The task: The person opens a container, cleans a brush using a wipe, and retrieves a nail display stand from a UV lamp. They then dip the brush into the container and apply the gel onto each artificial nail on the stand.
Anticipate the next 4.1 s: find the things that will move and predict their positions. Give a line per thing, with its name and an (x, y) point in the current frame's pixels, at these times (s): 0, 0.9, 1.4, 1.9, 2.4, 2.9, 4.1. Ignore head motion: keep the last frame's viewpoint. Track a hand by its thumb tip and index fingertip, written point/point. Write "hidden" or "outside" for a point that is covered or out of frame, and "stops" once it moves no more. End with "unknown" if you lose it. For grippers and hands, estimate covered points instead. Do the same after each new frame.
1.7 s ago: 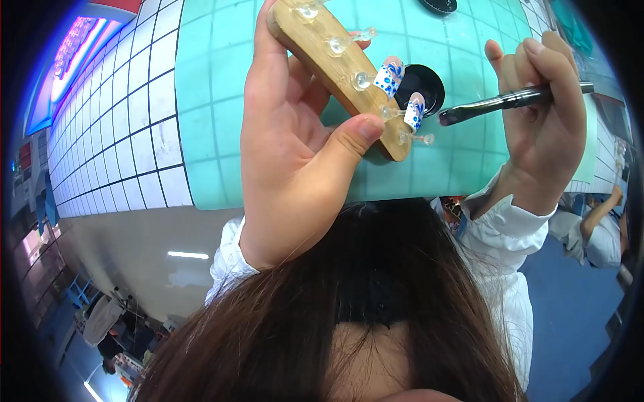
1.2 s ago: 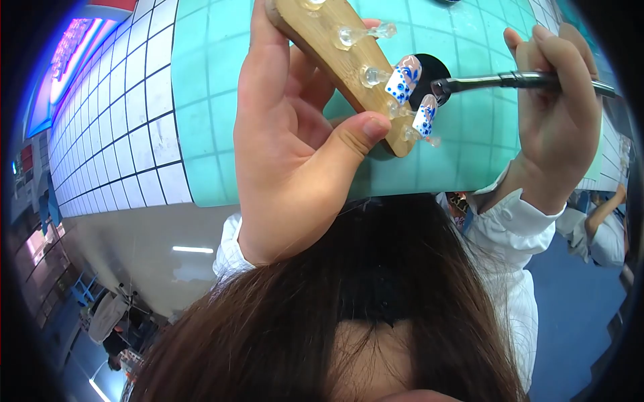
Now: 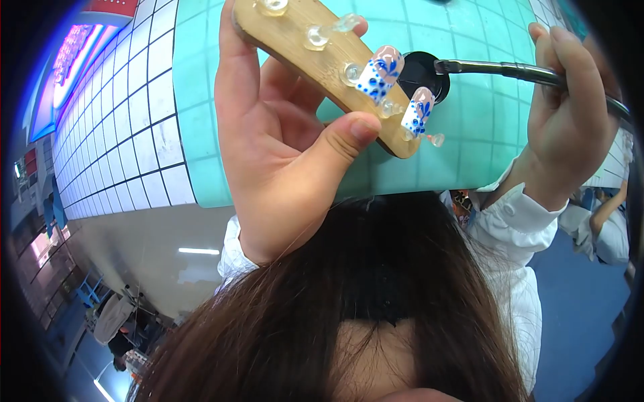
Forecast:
black nail gel brush: (528, 73) (537, 147) (545, 152) (548, 73) (580, 96) (575, 113) (559, 110)
light wooden stand with two nails: (324, 66) (329, 86) (339, 99) (349, 103) hidden outside outside
left hand: (384, 113)/(257, 1) (377, 130)/(276, 8) (378, 149)/(297, 23) (377, 158)/(300, 18) (220, 80)/(123, 48) outside (102, 17)/(88, 39)
right hand: (533, 45)/(530, 26) (590, 121)/(585, 134) (603, 142)/(593, 156) (570, 52)/(563, 63) unknown

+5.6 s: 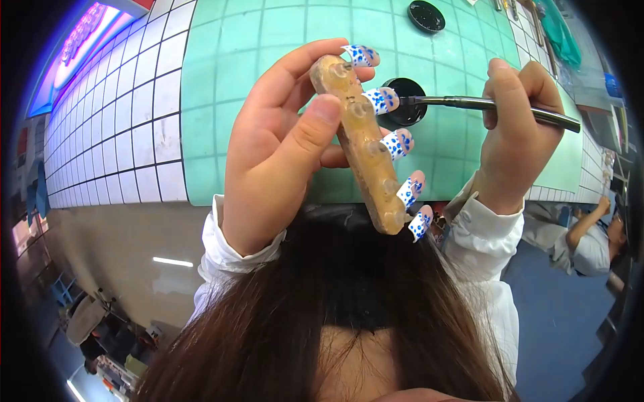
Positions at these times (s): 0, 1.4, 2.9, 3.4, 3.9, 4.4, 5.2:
black nail gel brush: (491, 106) (488, 100) (512, 125) (512, 116) (506, 102) (507, 101) (516, 121)
worn wooden stand with five nails: (362, 144) (402, 118) (414, 118) (427, 146) (389, 152) (386, 153) (374, 174)
left hand: (323, 84)/(335, 46) (404, 148)/(365, 54) (412, 173)/(378, 57) (405, 174)/(380, 62) (377, 165)/(353, 67) (379, 171)/(345, 73) (352, 173)/(335, 72)
right hand: (492, 62)/(509, 107) (530, 62)/(518, 74) (554, 77)/(554, 115) (541, 85)/(538, 97) (511, 85)/(526, 70) (512, 84)/(519, 74) (541, 93)/(539, 99)

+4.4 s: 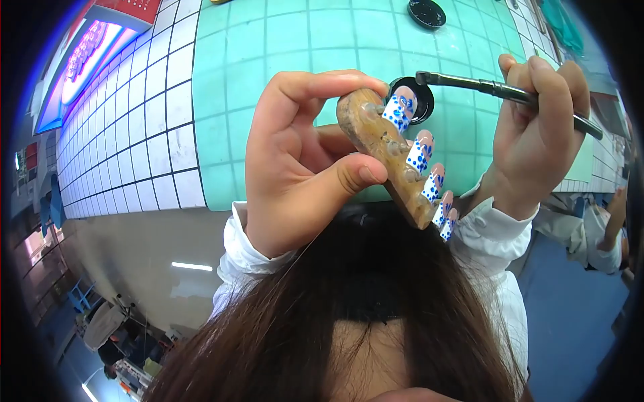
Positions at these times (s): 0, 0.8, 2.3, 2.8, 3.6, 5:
black nail gel brush: (511, 93) (521, 114) (519, 98) (500, 94) (504, 95) (509, 111)
worn wooden stand with five nails: (387, 156) (387, 174) (376, 122) (382, 122) (380, 126) (364, 147)
left hand: (388, 171)/(349, 78) (362, 175)/(340, 77) (393, 134)/(344, 42) (409, 149)/(347, 38) (380, 169)/(319, 39) (384, 198)/(309, 60)
right hand: (515, 76)/(520, 65) (544, 84)/(542, 89) (541, 62)/(550, 101) (519, 53)/(528, 88) (508, 64)/(514, 89) (565, 110)/(553, 140)

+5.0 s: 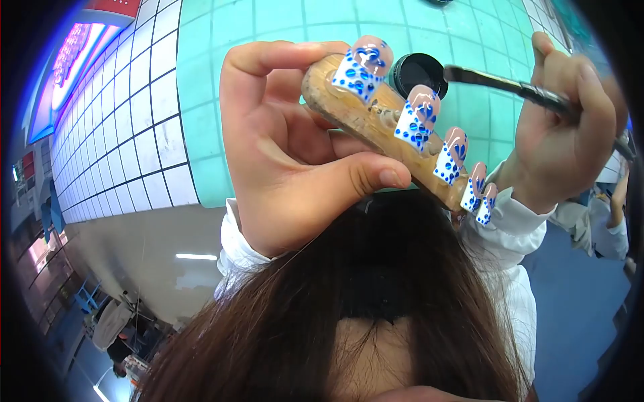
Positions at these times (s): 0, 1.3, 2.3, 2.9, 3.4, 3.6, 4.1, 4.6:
black nail gel brush: (538, 96) (518, 84) (521, 87) (534, 83) (537, 122) (541, 87) (541, 92) (530, 78)
worn wooden stand with five nails: (387, 131) (366, 95) hidden hidden (387, 81) (374, 84) (357, 102) (356, 109)
left hand: (411, 192)/(314, 28) (353, 93)/(285, 4) unknown
right hand: (596, 103)/(582, 133) (513, 44)/(533, 81) (546, 47)/(541, 75) (544, 68)/(544, 50) (533, 78)/(537, 67) (537, 61)/(536, 48) (553, 70)/(546, 64) (558, 68)/(551, 67)

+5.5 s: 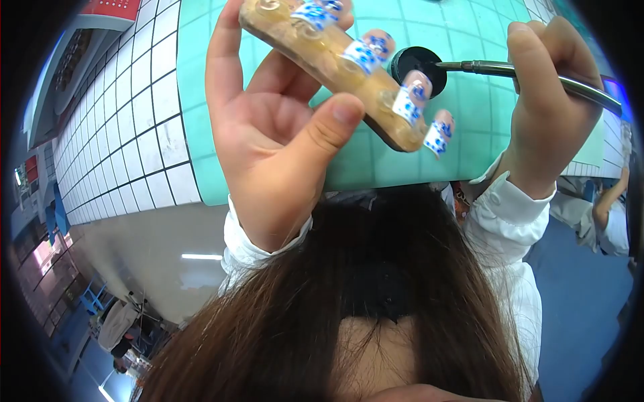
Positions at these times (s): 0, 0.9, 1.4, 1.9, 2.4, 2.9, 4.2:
black nail gel brush: (523, 72) (538, 72) (537, 71) (529, 69) (533, 107) (539, 108) (550, 101)
worn wooden stand with five nails: (337, 65) (369, 58) (413, 57) (397, 56) (380, 56) (362, 57) (355, 79)
left hand: (354, 104)/(259, 5) (413, 102)/outside (451, 118)/outside unknown
right hand: (509, 32)/(526, 62) (557, 36)/(569, 77) (554, 33)/(562, 68) (557, 29)/(567, 58) (564, 56)/(579, 71) (566, 75)/(580, 84) (552, 65)/(541, 74)

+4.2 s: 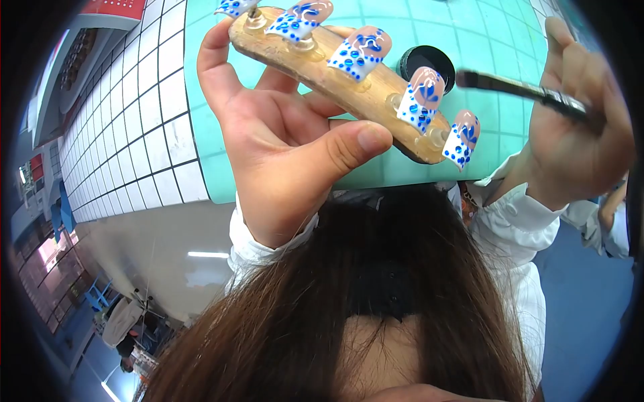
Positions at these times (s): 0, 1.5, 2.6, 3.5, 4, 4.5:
black nail gel brush: (545, 96) (527, 70) (526, 79) (526, 73) (535, 67) (537, 77)
worn wooden stand with five nails: (342, 80) (312, 48) (348, 38) (332, 38) (329, 40) (315, 50)
left hand: (374, 127)/(249, 14) (348, 68)/(293, 8) (406, 110)/outside (388, 115)/outside (393, 108)/outside (389, 105)/outside
right hand: (547, 59)/(535, 68) (530, 26)/(541, 53) (543, 24)/(562, 68) (566, 36)/(574, 79) (575, 45)/(579, 87) (588, 58)/(581, 92)

